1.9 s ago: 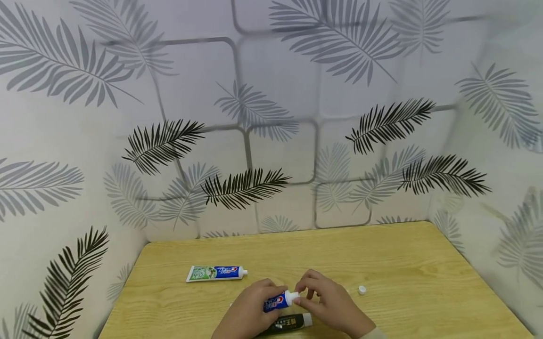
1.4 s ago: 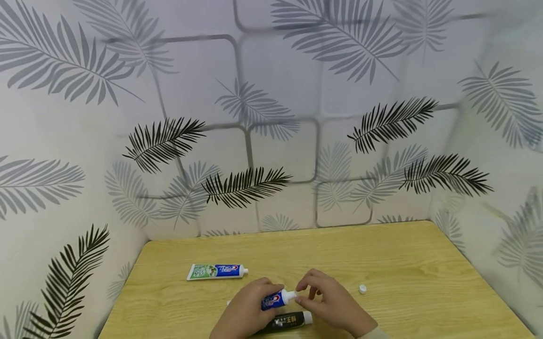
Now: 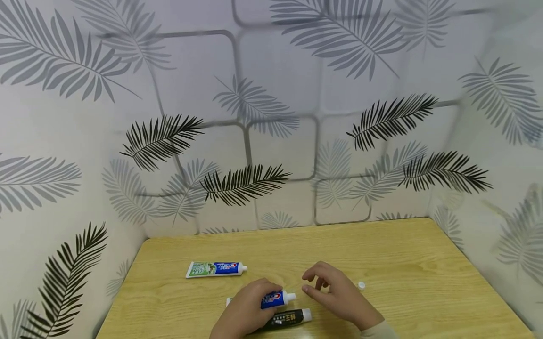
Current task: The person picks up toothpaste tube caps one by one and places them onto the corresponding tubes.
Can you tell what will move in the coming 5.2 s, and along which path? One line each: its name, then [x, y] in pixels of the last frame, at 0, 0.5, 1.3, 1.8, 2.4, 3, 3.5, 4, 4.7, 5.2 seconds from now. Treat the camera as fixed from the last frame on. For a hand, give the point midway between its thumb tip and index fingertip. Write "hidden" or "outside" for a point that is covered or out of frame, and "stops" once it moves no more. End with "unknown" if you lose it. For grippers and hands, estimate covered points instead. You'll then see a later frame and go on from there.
left hand: [282, 291] [282, 290] [280, 291] [272, 291] [258, 294] [242, 284] [230, 274] [230, 265] [234, 258] [236, 258]
right hand: [301, 275] [301, 274] [321, 273] [332, 272] [344, 269] [353, 271] [356, 274] [355, 275] [353, 279] [351, 280]

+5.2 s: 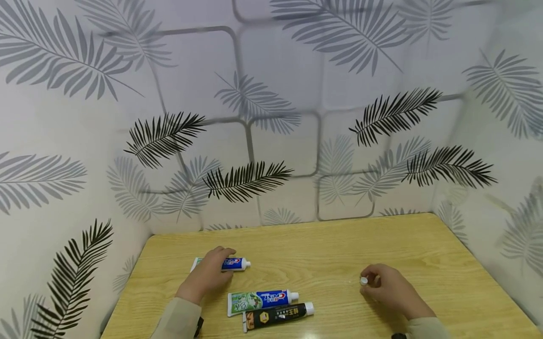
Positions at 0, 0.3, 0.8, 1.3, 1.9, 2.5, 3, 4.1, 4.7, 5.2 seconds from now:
blue and green toothpaste tube: [219, 264] [219, 264] [220, 265] [223, 267] [231, 271] [240, 274] [254, 273] [268, 279] [272, 280] [274, 282]
white toothpaste cap: [364, 281] [364, 281] [363, 280] [360, 280] [348, 270] [338, 270] [326, 265] [307, 271] stops
left hand: [239, 254] [238, 255] [239, 256] [242, 258] [250, 259] [259, 261] [270, 260] [285, 266] [289, 266] [291, 269]
right hand: [354, 276] [354, 277] [352, 275] [350, 273] [339, 259] [331, 263] [319, 259] [303, 263] stops

